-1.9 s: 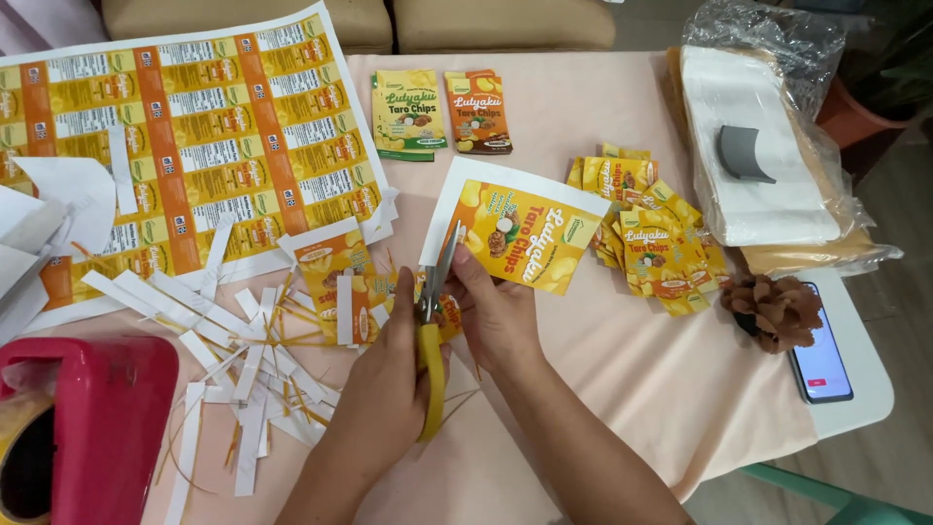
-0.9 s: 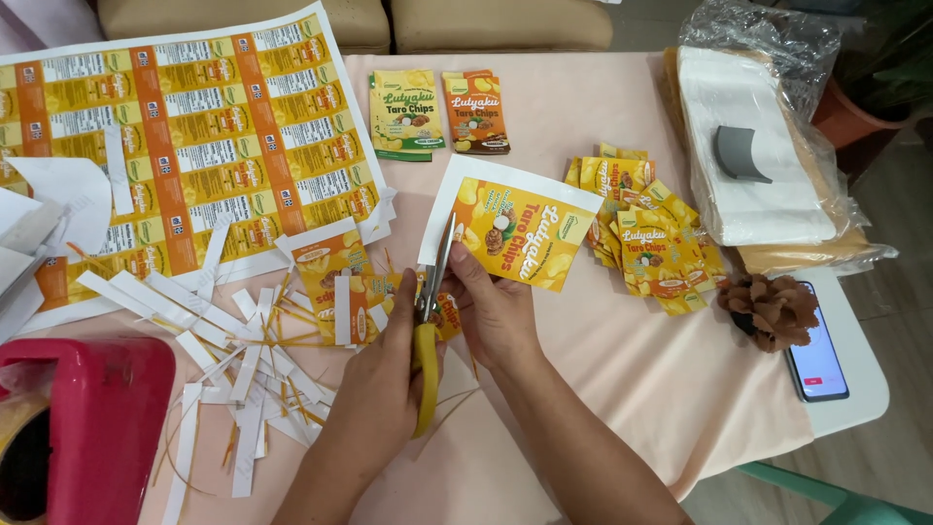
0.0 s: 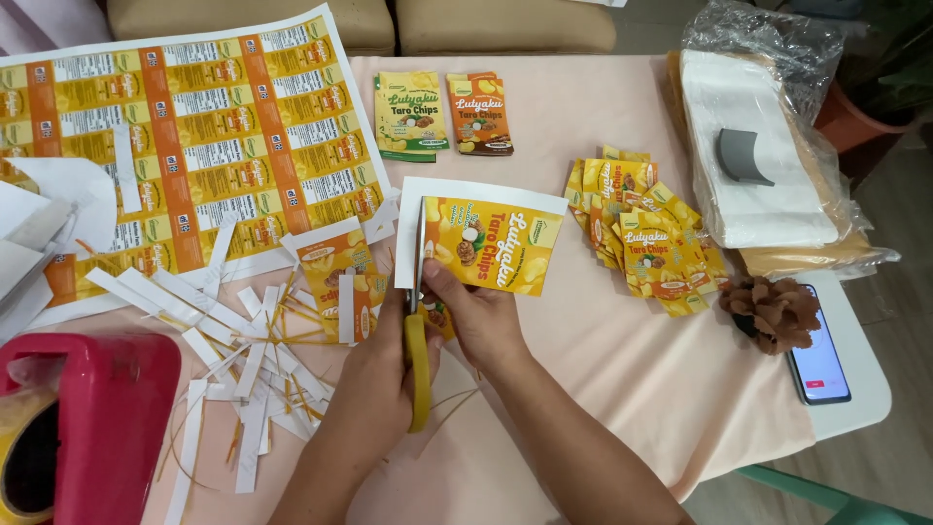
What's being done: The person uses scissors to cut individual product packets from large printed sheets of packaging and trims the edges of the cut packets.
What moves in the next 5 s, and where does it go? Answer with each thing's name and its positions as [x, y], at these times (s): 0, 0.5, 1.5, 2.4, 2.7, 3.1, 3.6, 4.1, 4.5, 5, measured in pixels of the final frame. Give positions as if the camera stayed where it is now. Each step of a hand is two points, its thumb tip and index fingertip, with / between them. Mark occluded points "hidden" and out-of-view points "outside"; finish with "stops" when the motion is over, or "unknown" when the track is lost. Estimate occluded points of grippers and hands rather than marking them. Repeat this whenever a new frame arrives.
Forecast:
yellow-handled scissors: [414, 315] [413, 314] [306, 281] [423, 324] [429, 326] [427, 325] [425, 324] [424, 324] [436, 326] [427, 322]
yellow taro chips packet: [488, 244] [488, 242] [403, 252] [532, 196] [515, 201] [512, 202] [511, 203] [512, 201] [521, 209] [497, 226]
left hand: [437, 340]/[409, 270] [437, 343]/[416, 287] [351, 300]/[298, 254] [446, 353]/[407, 270] [446, 356]/[408, 274] [444, 353]/[407, 274] [439, 353]/[409, 274] [440, 351]/[415, 279] [450, 358]/[429, 281] [445, 351]/[414, 272]
right hand: [430, 266]/[430, 247] [428, 264]/[431, 242] [412, 307]/[402, 297] [493, 230]/[494, 218] [471, 242]/[472, 228] [468, 245]/[468, 227] [468, 244]/[467, 229] [469, 244]/[470, 229] [511, 221]/[507, 208] [486, 235]/[479, 231]

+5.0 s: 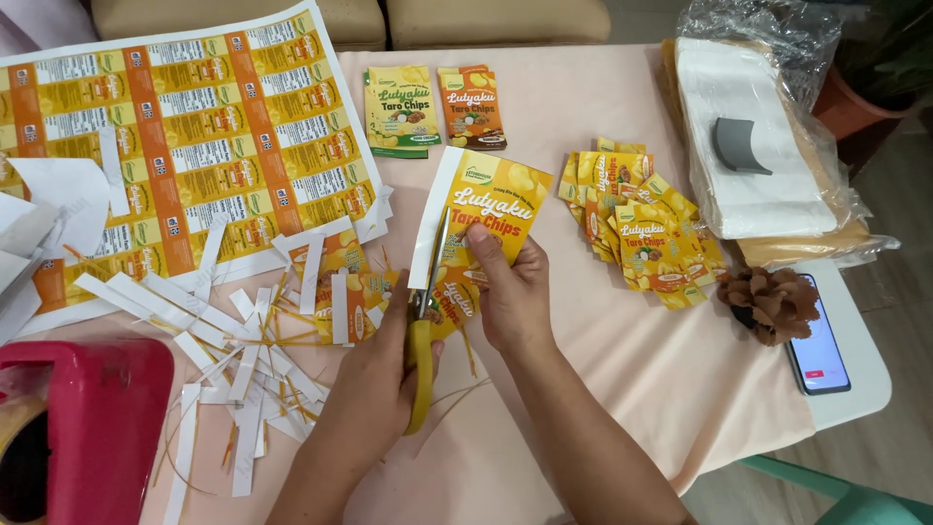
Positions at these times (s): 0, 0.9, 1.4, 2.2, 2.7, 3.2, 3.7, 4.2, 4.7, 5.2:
yellow-handled scissors: [420, 321] [407, 317] [400, 312] [396, 310] [287, 283] [253, 289] [417, 320] stops
yellow taro chips packet: [488, 222] [461, 239] [443, 250] [436, 252] [395, 304] [376, 247] [509, 219] stops
left hand: [438, 349]/[406, 270] [432, 344]/[404, 262] [427, 341]/[411, 313] [420, 339]/[409, 310] [341, 302]/[285, 254] [321, 292]/[266, 256] [442, 349]/[399, 269] [441, 350]/[401, 270] [439, 348]/[405, 271] [442, 348]/[413, 276]
right hand: [477, 231]/[470, 228] [448, 245]/[442, 242] [430, 257]/[423, 247] [425, 258]/[418, 248] [386, 314]/[385, 284] [371, 356]/[368, 291] [468, 237]/[469, 230] stops

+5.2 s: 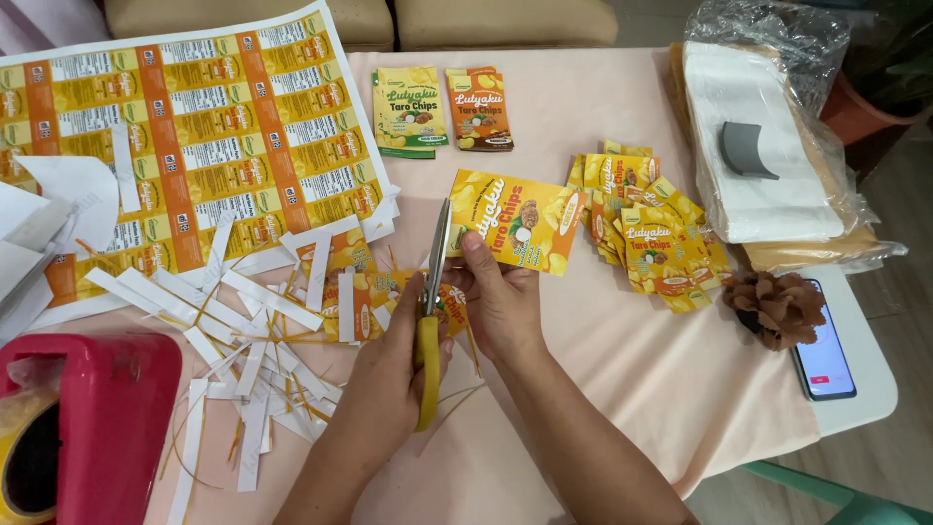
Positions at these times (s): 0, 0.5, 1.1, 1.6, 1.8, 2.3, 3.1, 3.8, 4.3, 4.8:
yellow-handled scissors: [427, 316] [410, 310] [412, 309] [355, 290] [326, 277] [320, 271] [325, 277] [432, 321] stops
yellow taro chips packet: [513, 222] [484, 234] [484, 235] [496, 220] [559, 205] [626, 217] stops
yellow taro chips packet: [450, 308] [450, 308] [450, 308] [450, 308] [450, 308] [450, 308] [422, 264] [534, 226] [527, 233] [523, 234]
left hand: [447, 347]/[419, 275] [436, 336]/[398, 265] [437, 338]/[407, 273] [397, 309]/[376, 262] [374, 297]/[362, 291] [360, 283]/[334, 261] [365, 302]/[328, 260] [459, 352]/[426, 276] [456, 349]/[421, 274] [453, 347]/[419, 274]
right hand: [471, 238]/[470, 228] [439, 254]/[437, 253] [440, 253]/[438, 252] [458, 236]/[458, 241] [525, 206]/[519, 207] [488, 223]/[488, 195] [453, 244]/[458, 227] [482, 231]/[481, 233] [474, 241]/[472, 223] [471, 243]/[471, 225]

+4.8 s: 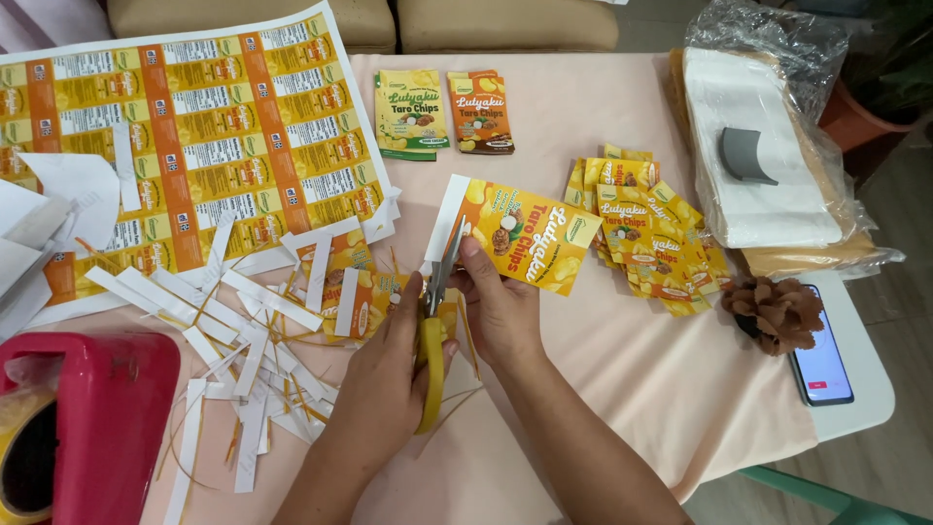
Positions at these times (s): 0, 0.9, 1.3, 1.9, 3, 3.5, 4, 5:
yellow-handled scissors: [430, 319] [430, 317] [430, 317] [414, 310] [354, 289] [299, 276] [235, 286] [422, 316]
yellow taro chips packet: [522, 235] [521, 234] [519, 233] [493, 248] [482, 240] [399, 244] [375, 257] [522, 230]
left hand: [451, 348]/[417, 274] [449, 345]/[421, 280] [447, 343]/[423, 284] [439, 336]/[418, 279] [390, 311]/[367, 263] [342, 293]/[296, 252] [296, 289]/[238, 255] [447, 346]/[428, 275]
right hand: [469, 243]/[470, 225] [469, 242]/[470, 228] [469, 241]/[470, 226] [440, 256]/[436, 259] [429, 258]/[423, 257] [442, 259]/[433, 221] [432, 273]/[427, 251] [469, 234]/[473, 239]

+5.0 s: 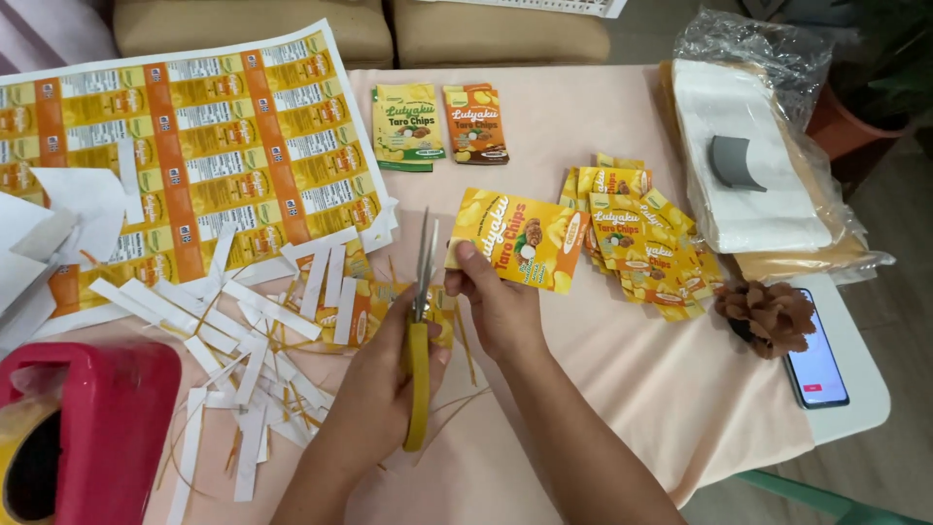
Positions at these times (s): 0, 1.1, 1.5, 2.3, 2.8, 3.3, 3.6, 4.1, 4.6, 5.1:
yellow-handled scissors: [418, 324] [403, 310] [358, 293] [340, 283] [343, 290] [377, 309] [418, 326] [414, 320] stops
yellow taro chips packet: [516, 239] [579, 219] [664, 240] stops
yellow taro chips packet: [385, 314] [385, 314] [385, 314] [434, 320] [452, 332] [528, 272] [531, 271] [491, 265] stops
left hand: [444, 354]/[425, 284] [433, 335]/[420, 296] [391, 313]/[363, 262] [377, 310]/[340, 263] [388, 316]/[349, 267] [416, 333]/[392, 278] [448, 349]/[407, 277] [439, 340]/[397, 271] stops
right hand: [463, 244]/[468, 248] [538, 210]/[537, 204] [462, 263]/[458, 228] [470, 287]/[470, 279] [402, 313]/[408, 310] [463, 241]/[466, 249] [466, 232]/[468, 233] [441, 233]/[444, 221] stops

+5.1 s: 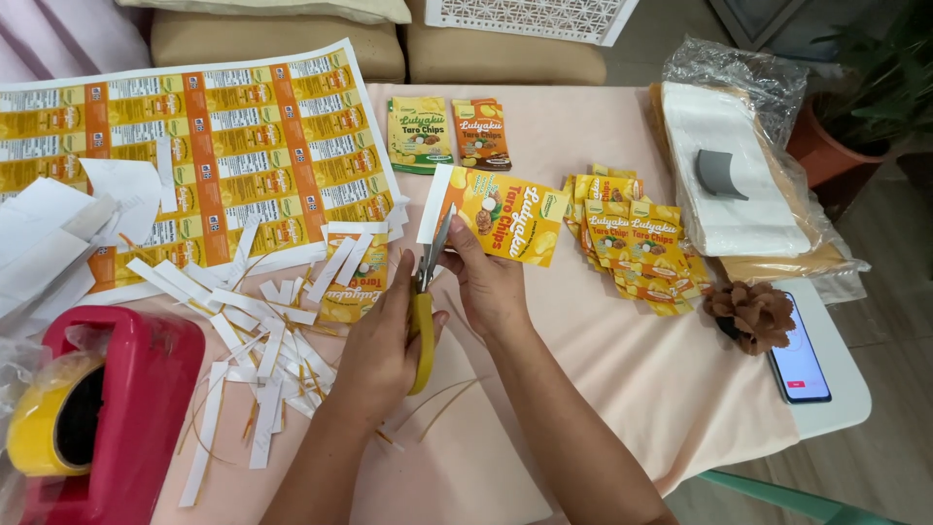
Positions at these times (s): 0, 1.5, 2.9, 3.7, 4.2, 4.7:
yellow-handled scissors: [421, 295] [417, 296] [414, 295] [363, 267] [251, 257] [256, 251]
yellow taro chips packet: [496, 216] [489, 224] [481, 230] [596, 210] [643, 248] [643, 248]
left hand: [445, 313]/[409, 254] [442, 315]/[410, 261] [439, 311]/[406, 266] [401, 280]/[364, 244] [290, 261]/[250, 240] [293, 256]/[248, 237]
right hand: [451, 215]/[455, 205] [433, 224]/[440, 215] [424, 236]/[433, 234] [544, 205]/[538, 202] [462, 234]/[469, 207] [340, 304]/[381, 221]

